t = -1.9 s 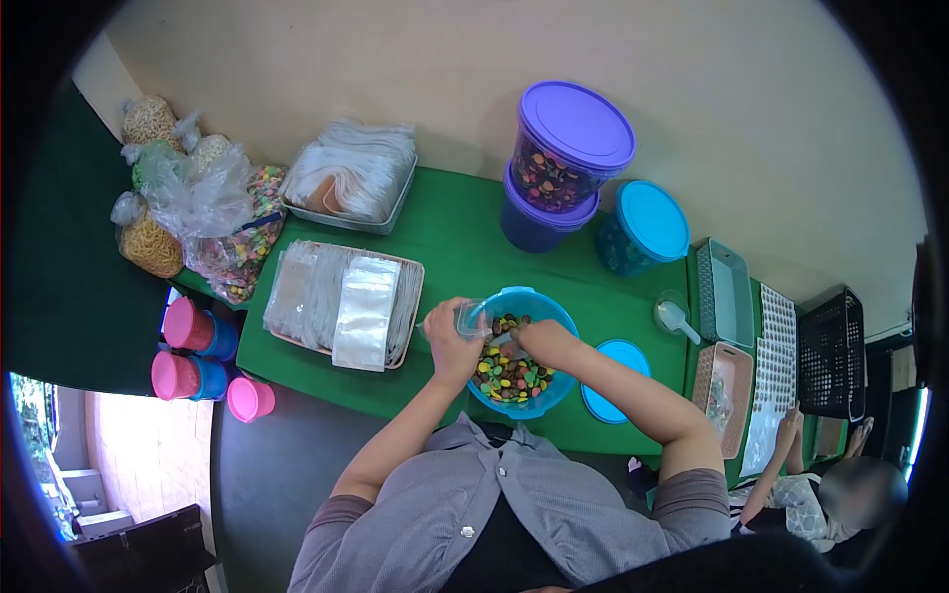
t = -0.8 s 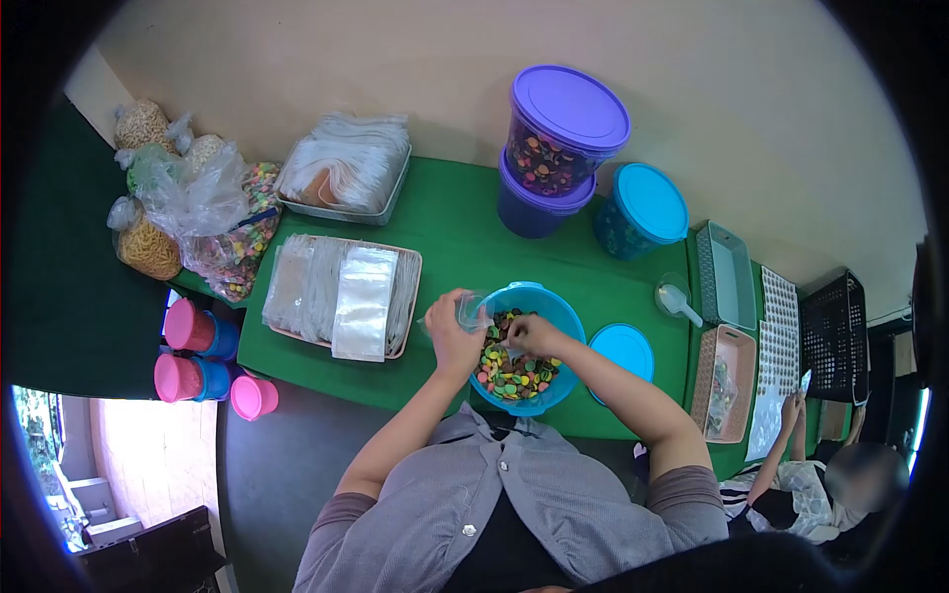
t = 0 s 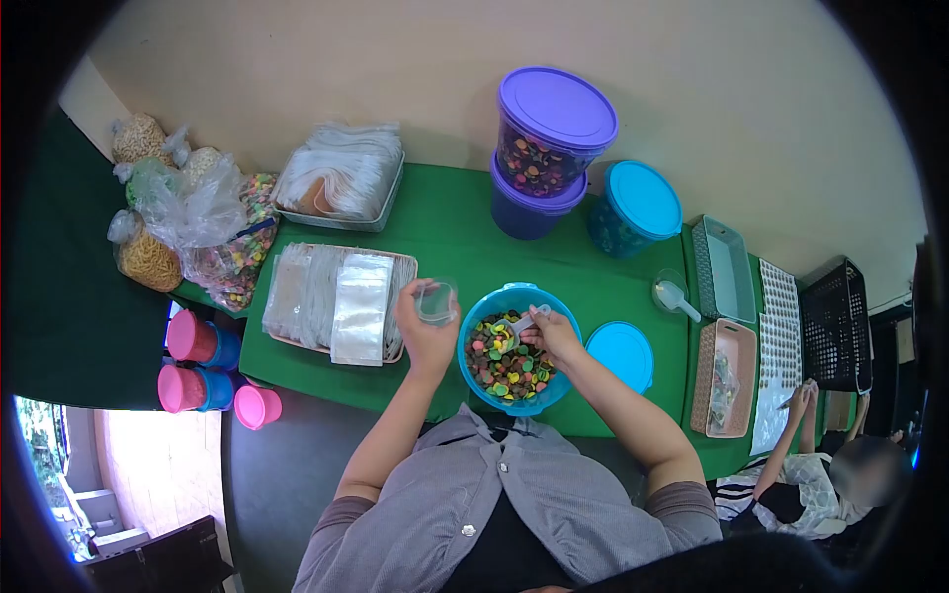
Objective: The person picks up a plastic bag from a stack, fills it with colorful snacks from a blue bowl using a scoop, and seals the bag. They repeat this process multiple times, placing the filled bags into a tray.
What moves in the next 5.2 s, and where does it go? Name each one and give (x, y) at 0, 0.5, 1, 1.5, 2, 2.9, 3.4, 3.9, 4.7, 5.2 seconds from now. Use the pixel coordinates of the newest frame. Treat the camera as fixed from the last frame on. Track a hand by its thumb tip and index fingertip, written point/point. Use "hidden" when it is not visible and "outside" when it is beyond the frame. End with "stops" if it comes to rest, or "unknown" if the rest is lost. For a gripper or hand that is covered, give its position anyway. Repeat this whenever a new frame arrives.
clear plastic scoop: (513, 328) (513, 326) (528, 321) (501, 322) (504, 336) (536, 332) (609, 327) (582, 344) (610, 332) (510, 358)
clear zip bag: (434, 304) (437, 306) (441, 306) (474, 320) (473, 319) (442, 311) (552, 346) (555, 348) (531, 353) (492, 331)
left hand: (450, 301)/(427, 285) (452, 302)/(428, 284) (455, 301)/(433, 284) (479, 316)/(465, 298) (482, 315)/(468, 298) (459, 302)/(428, 282) (559, 361)/(545, 320) (556, 372)/(548, 321) (532, 326)/(516, 296) (472, 312)/(457, 275)
right hand: (532, 307)/(522, 319) (540, 308)/(528, 316) (555, 306)/(548, 308) (512, 326)/(508, 324) (510, 325)/(505, 329) (570, 315)/(557, 320) (667, 310)/(654, 302) (610, 341)/(618, 319) (659, 325)/(662, 304) (525, 339)/(522, 338)

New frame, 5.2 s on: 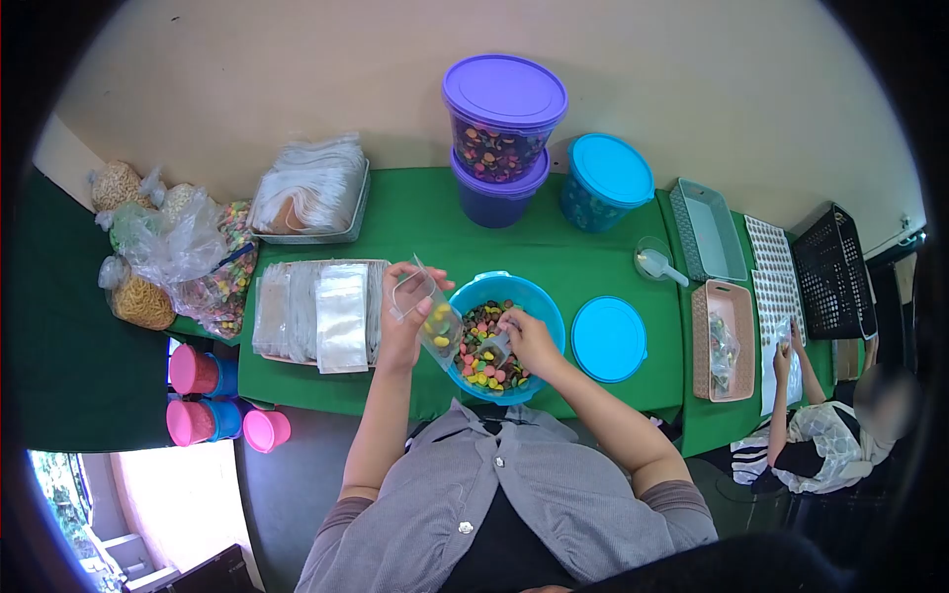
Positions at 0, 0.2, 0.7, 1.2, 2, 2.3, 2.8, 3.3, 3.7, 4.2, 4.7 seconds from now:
clear plastic scoop: (495, 347) (493, 341) (552, 295) (575, 311) hidden hidden (509, 360) stops
clear zip bag: (432, 316) (436, 317) (458, 316) (481, 325) (513, 361) (515, 370) (731, 302) (733, 349) (739, 358) stops
clear zip bag: (342, 317) (342, 317) (342, 317) (342, 317) (342, 317) (342, 317) (342, 317) (342, 314) (420, 305) (481, 355) (465, 347)
left hand: (431, 303)/(416, 269) (440, 307)/(425, 274) (479, 332)/(456, 291) (507, 339)/(481, 303) (501, 328)/(502, 331) (493, 335)/(503, 329) (357, 315)/(340, 301) (334, 330)/(297, 313) (416, 325)/(415, 319) (468, 357)/(458, 335) (501, 381)/(510, 334)
right hand: (503, 325)/(500, 324) (504, 316)/(502, 317) (604, 262)/(590, 259) (606, 319)/(611, 296) (512, 331)/(508, 326) (525, 337)/(519, 334) (744, 326)/(745, 325) (724, 350)/(738, 357) (585, 294)/(585, 270) (503, 358)/(494, 320) (492, 371)/(497, 317)

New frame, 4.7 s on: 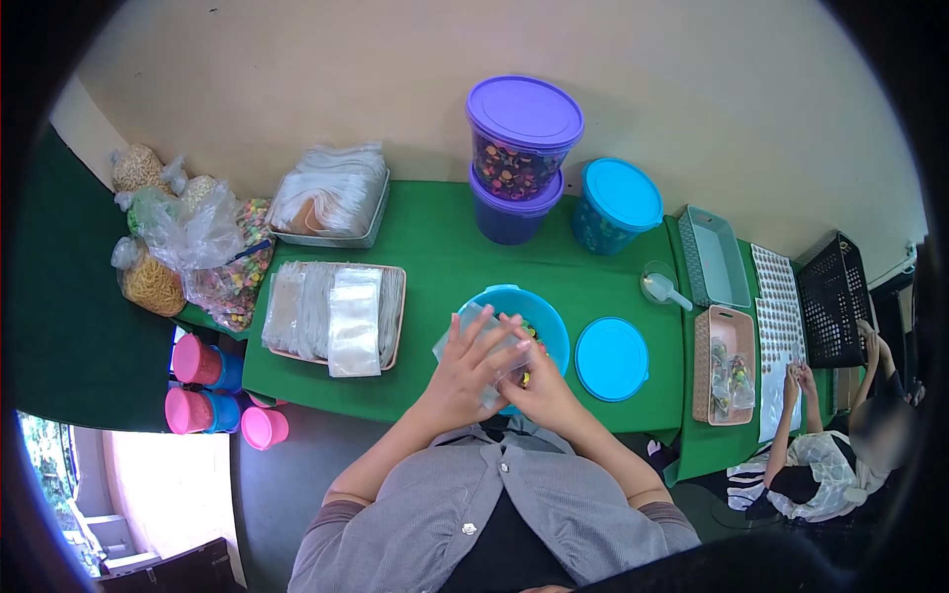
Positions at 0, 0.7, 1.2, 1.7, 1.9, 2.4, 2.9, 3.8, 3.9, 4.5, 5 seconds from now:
clear plastic scoop: (518, 358) (518, 358) (518, 358) (500, 374) (500, 372) (523, 346) (517, 370) (490, 344) (495, 340) (510, 335) (590, 323)
clear zip bag: (474, 350) (505, 370) (475, 363) (430, 357) (401, 346) (425, 325) (447, 330) (446, 332) (447, 331) (411, 315) (506, 331)
left hand: (506, 386)/(519, 339) (507, 398)/(512, 320) (498, 379)/(468, 328) (425, 355)/(391, 321) (408, 331)/(374, 305) (450, 329)/(425, 308) (469, 341)/(451, 317) (468, 338)/(447, 316) (467, 338)/(447, 316) (438, 313)/(406, 295) (525, 348)/(505, 300)
right hand: (499, 375)/(506, 324) (520, 377)/(540, 295) (481, 417)/(486, 336) (498, 355)/(489, 331) (525, 354)/(510, 343) (542, 352)/(544, 351) (530, 374)/(527, 376) (511, 327)/(506, 341) (517, 326)/(512, 337) (543, 324)/(535, 346) (638, 312)/(626, 327)

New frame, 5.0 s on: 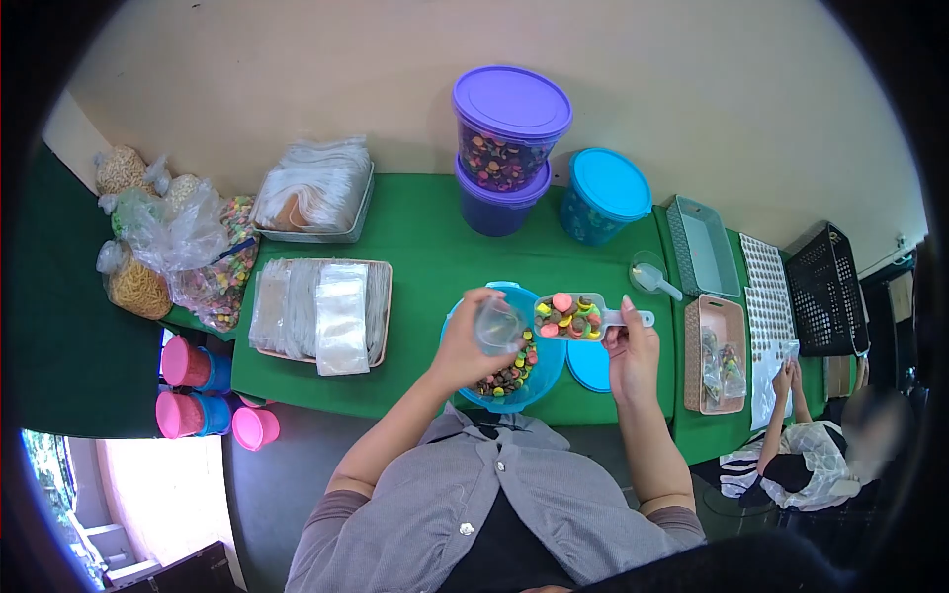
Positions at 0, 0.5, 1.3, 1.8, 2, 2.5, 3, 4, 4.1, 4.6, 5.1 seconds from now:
clear plastic scoop: (583, 317) (567, 340) (585, 324) (514, 370) (517, 369) (510, 376) (478, 335) (553, 302) (539, 315) (546, 301) hidden
clear zip bag: (497, 326) (540, 351) (525, 338) (462, 323) (464, 325) (443, 354) (424, 371) (475, 367) (482, 369) (473, 348) (497, 351)
left hand: (516, 342)/(494, 294) (542, 376)/(539, 322) (538, 364)/(531, 308) (431, 286)/(445, 265) (427, 286)/(444, 272) (436, 335)/(431, 290) (412, 366)/(416, 297) (448, 307)/(510, 341) (457, 307)/(516, 335) (468, 315)/(489, 323) (485, 315)/(483, 317)
right hand: (630, 304)/(619, 319) (576, 326)/(589, 340) (602, 304)/(604, 326) (541, 336)/(545, 344) (542, 338)/(541, 336) (528, 361)/(524, 358) (501, 348)/(497, 342) (573, 283)/(591, 293) (556, 298)/(578, 299) (559, 293)/(577, 293) (510, 320)/(501, 311)

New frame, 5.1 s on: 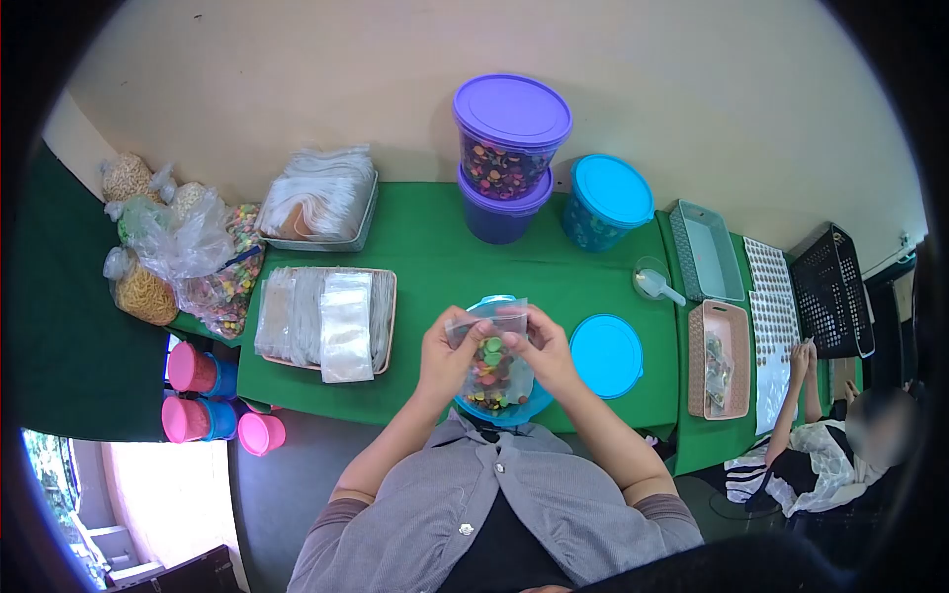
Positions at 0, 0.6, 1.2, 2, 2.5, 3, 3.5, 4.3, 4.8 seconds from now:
clear plastic scoop: hidden hidden (521, 379) (521, 379) (521, 379) hidden hidden (517, 344) (499, 350)
clear zip bag: (494, 360) (509, 371) (732, 364) (719, 369) stops
clear zip bag: (347, 326) (347, 326) (347, 326) (409, 351) (466, 346) (459, 341) (462, 358) (441, 331) (444, 325)
left hand: (486, 324)/(483, 326) (492, 342)/(499, 339) (354, 345)/(326, 324) (399, 357)/(394, 354) (473, 348)/(463, 336) (505, 382)/(518, 333) (500, 378)/(473, 337) (463, 325)/(440, 315) (467, 323)/(446, 311)
right hand: (510, 328)/(501, 320) (530, 340)/(521, 343) (733, 374)/(734, 373) (561, 324)/(551, 322) (510, 343)/(513, 329) (498, 371)/(503, 364) (480, 401)/(489, 317) (535, 356)/(537, 353) (508, 357)/(511, 355)

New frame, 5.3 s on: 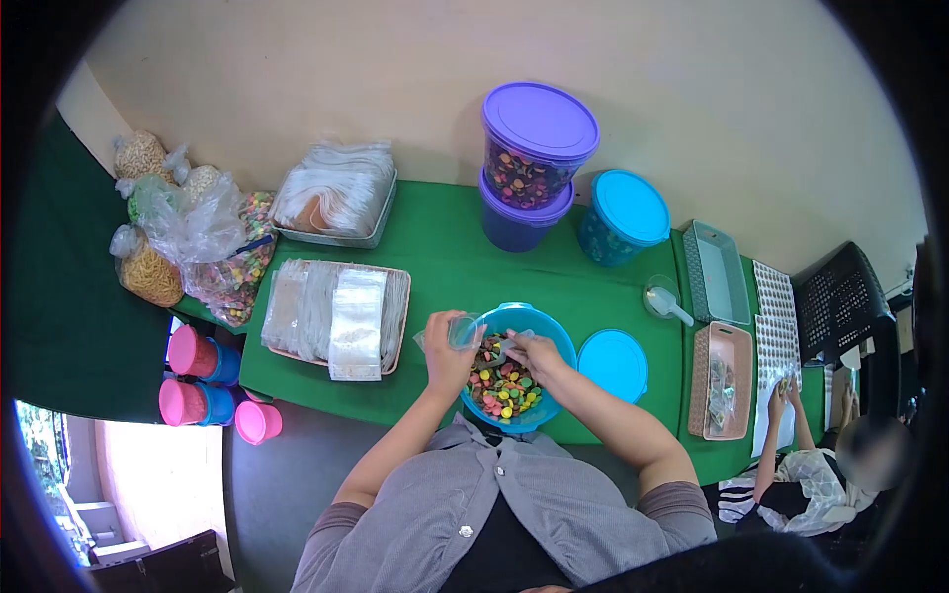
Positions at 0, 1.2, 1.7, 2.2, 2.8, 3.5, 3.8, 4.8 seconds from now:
clear plastic scoop: (500, 348) (596, 354) (580, 361) (572, 358) (556, 372) hidden hidden hidden
clear zip bag: (461, 332) (533, 361) (525, 366) (528, 364) (500, 340) (539, 393) (555, 406) (547, 374)
left hand: (481, 330)/(461, 317) (552, 381)/(542, 342) (543, 385)/(540, 350) (545, 383)/(540, 346) (510, 332)/(493, 282) (524, 359)/(542, 375) (537, 373)/(555, 380) (523, 357)/(545, 342)
right hand: (512, 331)/(509, 336) (645, 339)/(634, 336) (603, 346)/(601, 344) (594, 346)/(597, 340) (576, 353)/(574, 349) (550, 358)/(548, 360) (558, 365)/(555, 365) (584, 367)/(586, 365)

